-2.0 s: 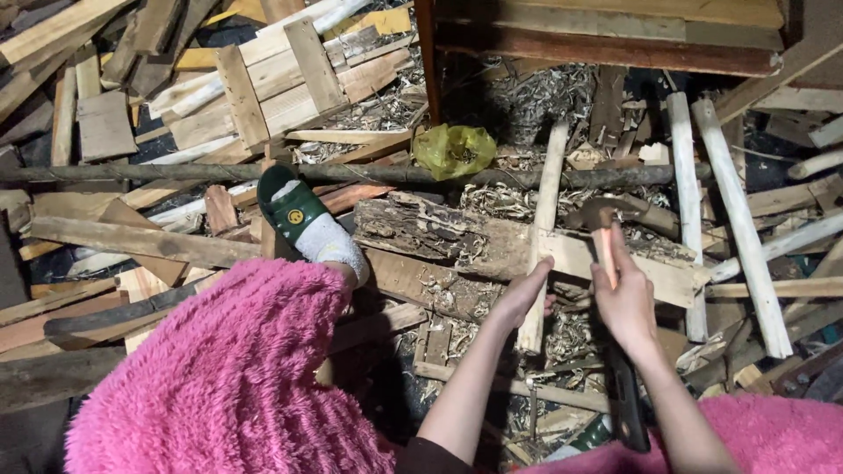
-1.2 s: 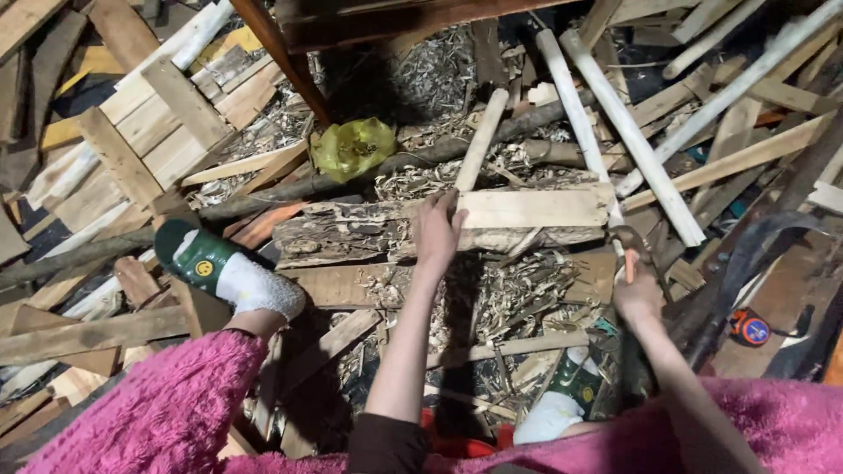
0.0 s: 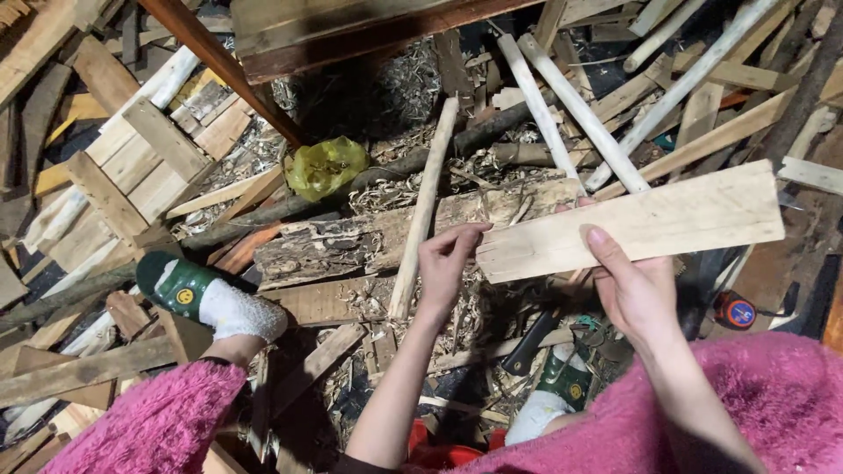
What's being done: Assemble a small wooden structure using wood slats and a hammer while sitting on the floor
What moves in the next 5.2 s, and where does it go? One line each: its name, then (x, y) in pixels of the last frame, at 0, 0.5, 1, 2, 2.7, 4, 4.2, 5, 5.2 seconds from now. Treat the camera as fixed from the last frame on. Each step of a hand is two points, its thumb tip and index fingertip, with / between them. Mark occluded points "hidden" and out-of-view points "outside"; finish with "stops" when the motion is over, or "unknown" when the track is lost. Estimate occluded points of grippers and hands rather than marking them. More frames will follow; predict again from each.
flat pale wood slat: (632, 222) (651, 229) (504, 256) (474, 362) (513, 372) (480, 318) (440, 291) stops
wooden frame of round sticks and slats: (487, 353) (487, 353) (487, 353) (487, 353) (485, 346) (484, 338) (482, 338) (494, 323) (501, 341)
left hand: (476, 231)/(487, 229) (388, 215)/(408, 211) (309, 220)/(311, 197) (314, 227)/(323, 225) (367, 338)/(360, 337) (328, 293)/(330, 300) (287, 268)/(299, 278) (298, 246)/(310, 249) (291, 245)/(303, 241)
right hand: (592, 234)/(616, 194) (665, 217)/(650, 189) (546, 285)/(541, 257) (449, 372)/(432, 354) (459, 365)/(461, 347) (452, 377)/(450, 339) (450, 375)/(449, 336) (433, 340)/(420, 311) (449, 365)/(425, 326)

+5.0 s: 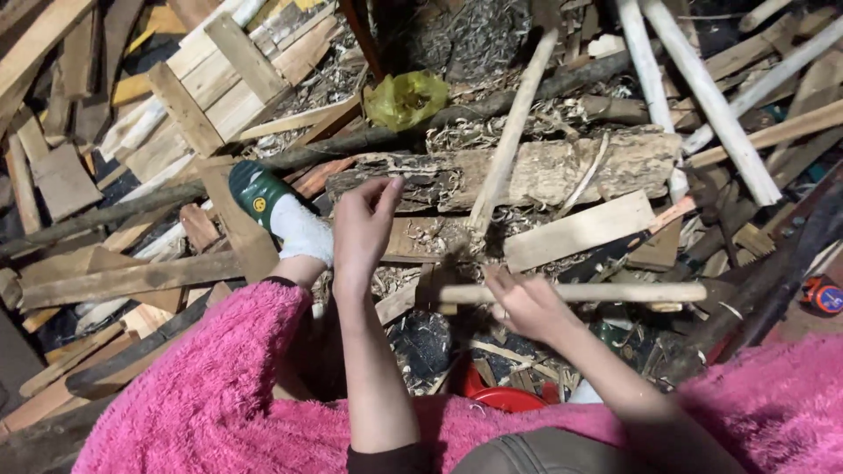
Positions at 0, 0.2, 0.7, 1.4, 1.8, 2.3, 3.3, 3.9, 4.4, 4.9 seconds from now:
cream round wooden stick: (514, 129) (514, 129) (514, 129) (514, 129) (514, 129) (514, 129) (514, 129) (514, 129) (514, 129) (464, 66)
wooden frame of round sticks and slats: (570, 294) (577, 312) (549, 233) (565, 249) (568, 361) (634, 217) (782, 164) outside hidden hidden
left hand: (396, 183)/(402, 189) (396, 178)/(403, 178) (383, 188)/(391, 187) (403, 207)/(422, 239) (352, 164)/(380, 173) (269, 175)/(318, 179) (482, 210)/(474, 207) (462, 203)/(454, 204) (471, 200)/(466, 199) (395, 166)/(391, 166)
right hand: (496, 302)/(486, 272) (511, 330)/(492, 287) (501, 247)/(500, 219) (533, 272)/(541, 244) (522, 338)/(525, 360) (697, 214)/(698, 204) (803, 147)/(824, 136) outside unknown

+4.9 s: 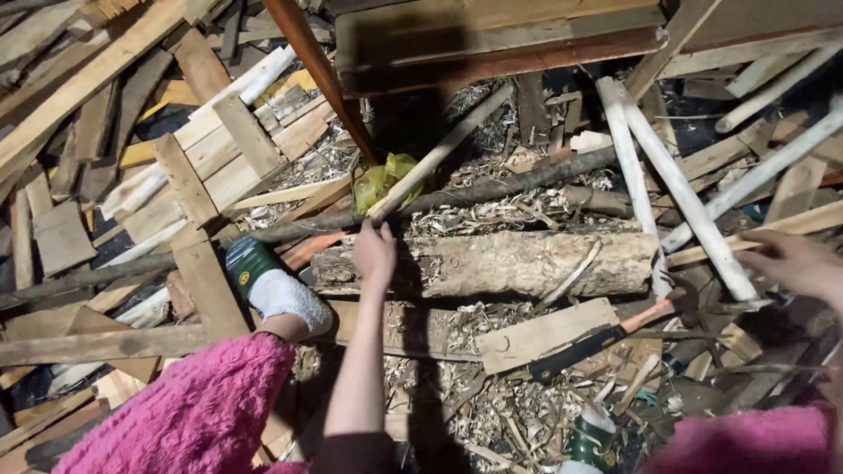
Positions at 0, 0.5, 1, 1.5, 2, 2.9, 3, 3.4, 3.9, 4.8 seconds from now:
cream round wooden stick: (439, 153) (452, 136) (485, 215) (503, 212) (481, 232) (482, 227) (484, 225) (482, 222) (479, 212) (487, 214)
white round wooden stick: (632, 178) (630, 141) (626, 162) (639, 175) (654, 162) (679, 182) (651, 187) (538, 226) (543, 216) (559, 216)
left hand: (382, 227)/(379, 226) (412, 196)/(385, 215) (508, 319)/(498, 331) (492, 333)/(486, 343) (499, 321)/(498, 335) (493, 322)/(488, 334) (498, 325)/(490, 337) (508, 310)/(500, 318) (488, 290)/(483, 299) (537, 272)/(558, 261)
right hand: (742, 259)/(746, 240) (672, 248)/(670, 243) (673, 246)/(668, 239) (651, 225)/(658, 233) (663, 220)/(667, 221) (674, 202)/(680, 170) (652, 195)/(645, 166) (533, 244)/(549, 210) (543, 269)/(550, 233) (728, 371)/(731, 372)

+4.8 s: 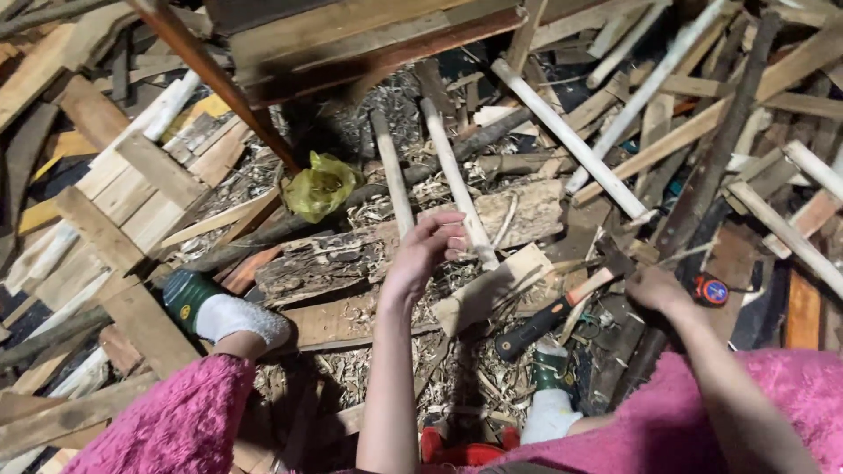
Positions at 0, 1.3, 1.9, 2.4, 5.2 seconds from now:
panel of slats nailed to an orange rail: hidden (752, 463) (752, 463) (751, 454) (663, 215)
left hand: (450, 231)/(463, 218) (508, 271)/(516, 263) (493, 259)/(498, 249) (489, 257)/(493, 247) (459, 213)/(475, 210)
right hand: (627, 286)/(632, 287) (779, 346)/(794, 358) (708, 393)/(762, 405) (728, 420)/(781, 422) (812, 140)/(800, 137)

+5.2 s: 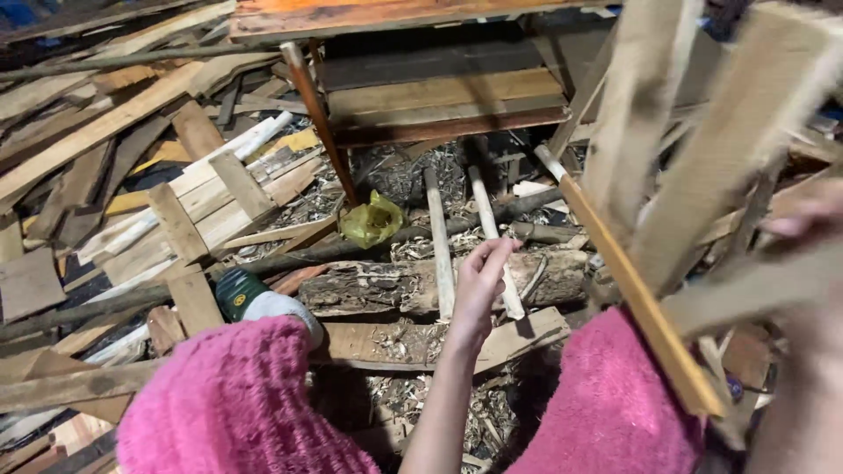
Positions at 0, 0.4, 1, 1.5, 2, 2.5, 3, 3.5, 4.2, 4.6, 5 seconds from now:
panel of slats nailed to an orange rail: (685, 211) (583, 247) (558, 240) (540, 254) (524, 262) (550, 241) (642, 277) (592, 268) (643, 197) (678, 141) (734, 124)
left hand: (509, 243)/(520, 246) (516, 270)/(499, 201) (497, 254)/(497, 219) (484, 246)/(477, 216) (427, 262)/(438, 234) (432, 257)/(441, 226) (469, 251)/(480, 219) (454, 256)/(457, 216) (432, 258)/(441, 233) (515, 281)/(534, 264) (544, 331)/(531, 337)
right hand: (810, 218)/(801, 216) (521, 244)/(551, 200) (704, 317)/(758, 278) (741, 311)/(722, 298) (745, 440)/(734, 445) (554, 420)/(538, 399) (438, 440)/(425, 375) (640, 435)/(732, 423) (662, 247)/(659, 238) (662, 214)/(666, 206) (678, 226)/(666, 189)

